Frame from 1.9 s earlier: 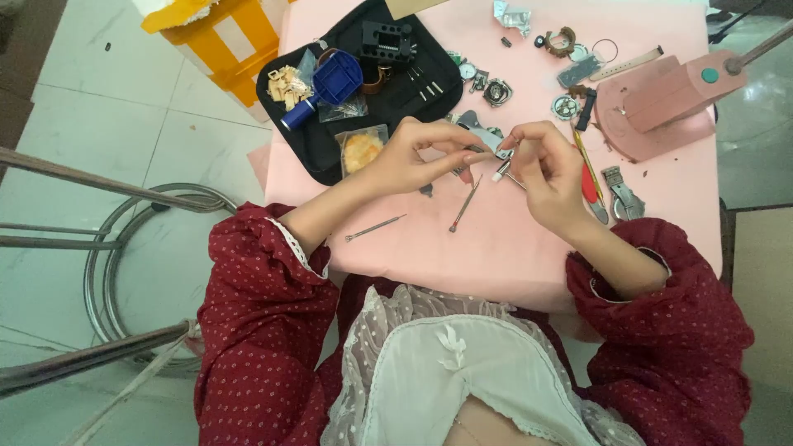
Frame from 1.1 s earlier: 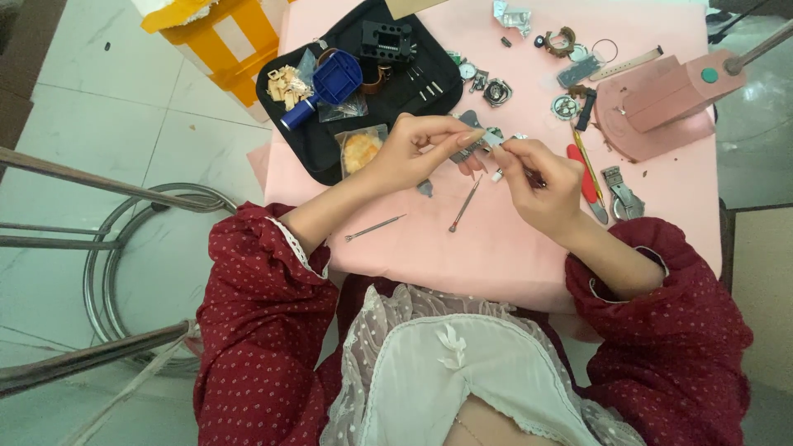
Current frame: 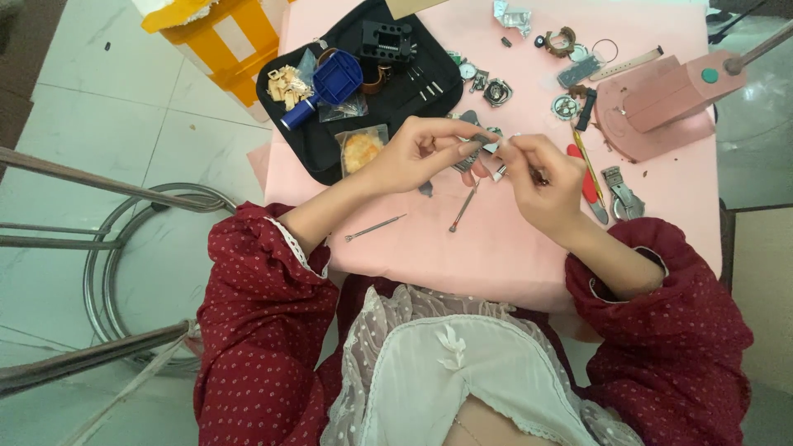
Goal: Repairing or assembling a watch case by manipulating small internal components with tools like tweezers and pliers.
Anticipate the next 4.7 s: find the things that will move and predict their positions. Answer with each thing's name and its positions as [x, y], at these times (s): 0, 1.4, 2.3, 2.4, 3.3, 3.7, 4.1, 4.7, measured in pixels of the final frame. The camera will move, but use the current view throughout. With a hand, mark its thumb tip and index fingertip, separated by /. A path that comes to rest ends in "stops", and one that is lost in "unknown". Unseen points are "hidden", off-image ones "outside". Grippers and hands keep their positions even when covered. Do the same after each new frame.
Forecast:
small steel precision screwdriver: hidden hidden [528, 163] [532, 164] [507, 166] [536, 174] stops
right hand: [511, 144]/[506, 152] [513, 142]/[502, 152] [508, 145]/[509, 149] [511, 142]/[514, 144] [487, 167]/[492, 139] [514, 146]/[500, 124] stops

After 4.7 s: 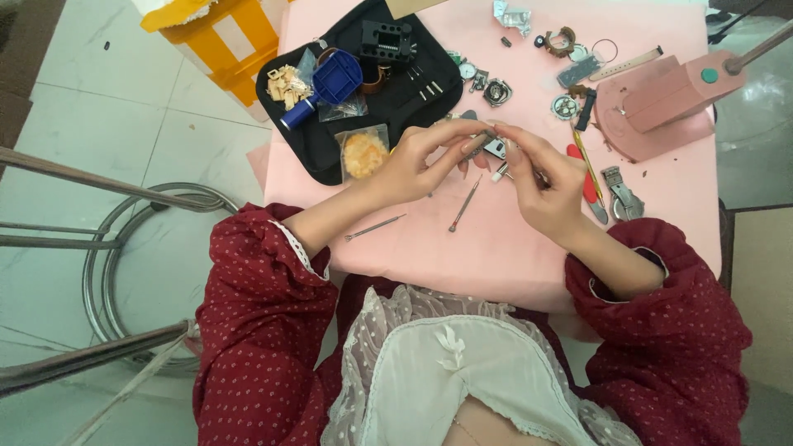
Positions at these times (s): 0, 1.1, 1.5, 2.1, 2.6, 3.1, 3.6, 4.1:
small steel precision screwdriver: [538, 175] [530, 177] [524, 175] [522, 176] [518, 174] [513, 168] stops
left hand: [470, 147]/[494, 126] [471, 144]/[483, 145] [478, 153]/[486, 148] [472, 159]/[480, 153] [474, 149]/[478, 156] [470, 149]/[473, 154] [476, 143]/[474, 153] [474, 142]/[469, 158]
right hand: [512, 142]/[496, 124] [504, 152]/[495, 134] [502, 153]/[491, 140] [499, 155]/[486, 141] [496, 157]/[486, 147] [494, 156]/[482, 150] [494, 158]/[482, 154] [487, 158]/[477, 157]

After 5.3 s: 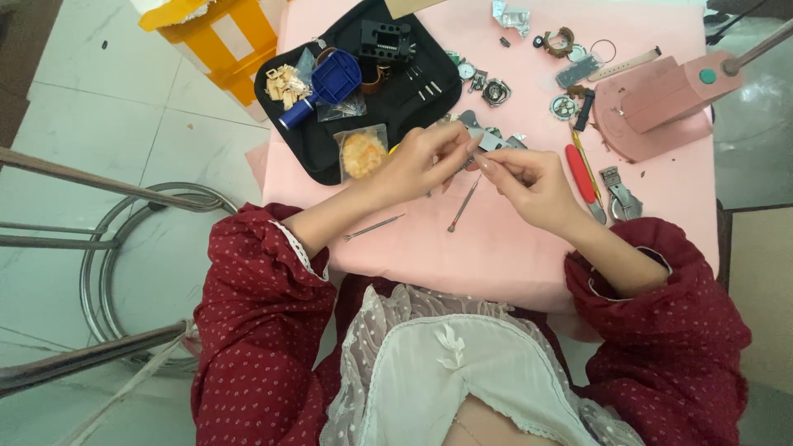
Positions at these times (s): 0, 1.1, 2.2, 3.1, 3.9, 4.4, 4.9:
left hand: [475, 147]/[473, 160] [470, 136]/[476, 156] [471, 140]/[476, 146] [471, 142]/[474, 150] [470, 143]/[472, 149] [469, 140]/[471, 155] [465, 134]/[472, 142]
right hand: [485, 163]/[474, 166] [483, 154]/[474, 157] [482, 159]/[476, 157] [481, 163]/[482, 157] [481, 153]/[474, 165] [479, 164]/[479, 157] [477, 156]/[472, 149]

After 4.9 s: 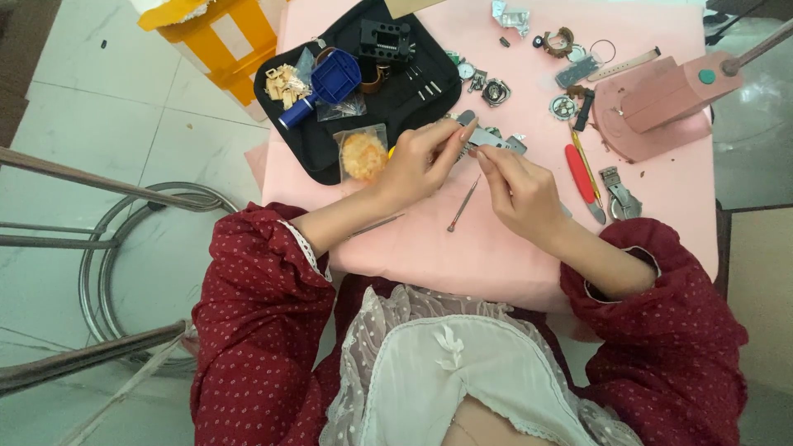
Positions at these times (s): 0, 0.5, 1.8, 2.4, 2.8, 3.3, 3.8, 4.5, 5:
metal watch band: [463, 150] [467, 150] [468, 152] [466, 149] [470, 147] [467, 150] [465, 152] [485, 144] [480, 162]
small steel precision screwdriver: hidden hidden hidden [503, 166] hidden hidden hidden [525, 158] [522, 168]
left hand: [465, 134]/[472, 142] [468, 136]/[473, 144] [468, 136]/[475, 148] [467, 133]/[474, 141] [473, 140]/[473, 146] [467, 151]/[466, 156] [464, 134]/[467, 150] [477, 142]/[482, 149] [479, 147]/[486, 152]
right hand: [476, 156]/[471, 149] [478, 158]/[473, 153] [480, 158]/[473, 153] [489, 152]/[492, 156] [487, 155]/[491, 159] [480, 160]/[482, 165] [479, 154]/[480, 153] [499, 144]/[499, 146] [487, 161]/[480, 171]

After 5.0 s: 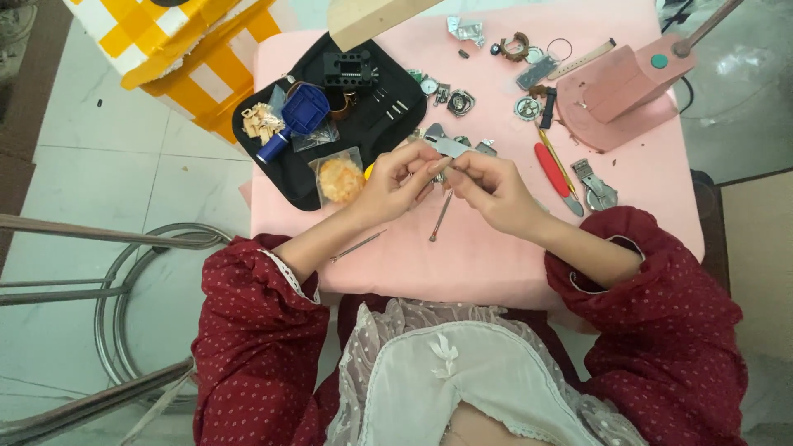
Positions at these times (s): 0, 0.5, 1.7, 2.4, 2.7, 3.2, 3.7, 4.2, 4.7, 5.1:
metal watch band: [442, 175] [440, 178] [435, 169] [436, 158] [440, 159] [438, 158] [439, 158] [438, 161] [443, 152] [411, 164]
left hand: [438, 161]/[446, 165] [444, 168]/[441, 175] [433, 162]/[443, 153] [424, 153]/[433, 145] [427, 156]/[437, 150] [426, 154]/[438, 146] [426, 155]/[438, 145] [425, 157]/[442, 150] [430, 155]/[444, 150] [435, 166]/[441, 162]
right hand: [450, 173]/[445, 182] [448, 184]/[452, 162] [468, 164]/[449, 145] [455, 168]/[446, 161] [462, 167]/[453, 157] [454, 166]/[445, 159] [457, 168]/[444, 160] [456, 170]/[442, 159] [463, 160]/[454, 149] [464, 159]/[475, 148]

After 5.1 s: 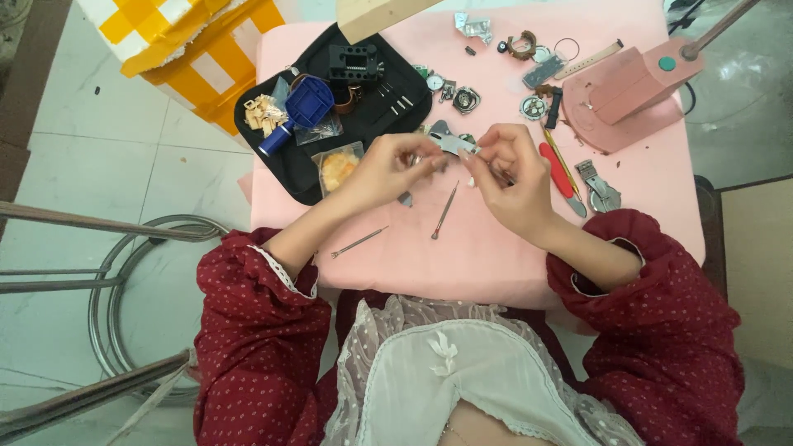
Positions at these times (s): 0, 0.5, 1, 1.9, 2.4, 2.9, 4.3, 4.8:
metal watch band: [418, 159] [418, 174] [421, 177] [422, 182] [421, 182] [420, 181] [427, 187] [425, 185]
small steel precision screwdriver: [498, 171] [473, 159] [456, 173] [454, 173] [460, 170] [432, 165] [427, 159] [415, 154]
left hand: [442, 160]/[448, 157] [426, 186]/[437, 177] [426, 191]/[437, 180] [420, 195]/[427, 179] [421, 196]/[426, 179] [422, 196]/[426, 181] [436, 167]/[455, 129] [423, 159]/[417, 182]
right hand: [472, 155]/[483, 143] [460, 159]/[455, 153] [452, 174]/[443, 170] [450, 171]/[443, 171] [453, 165]/[447, 165] [429, 165]/[428, 172] [427, 176]/[433, 179] [456, 168]/[463, 159]

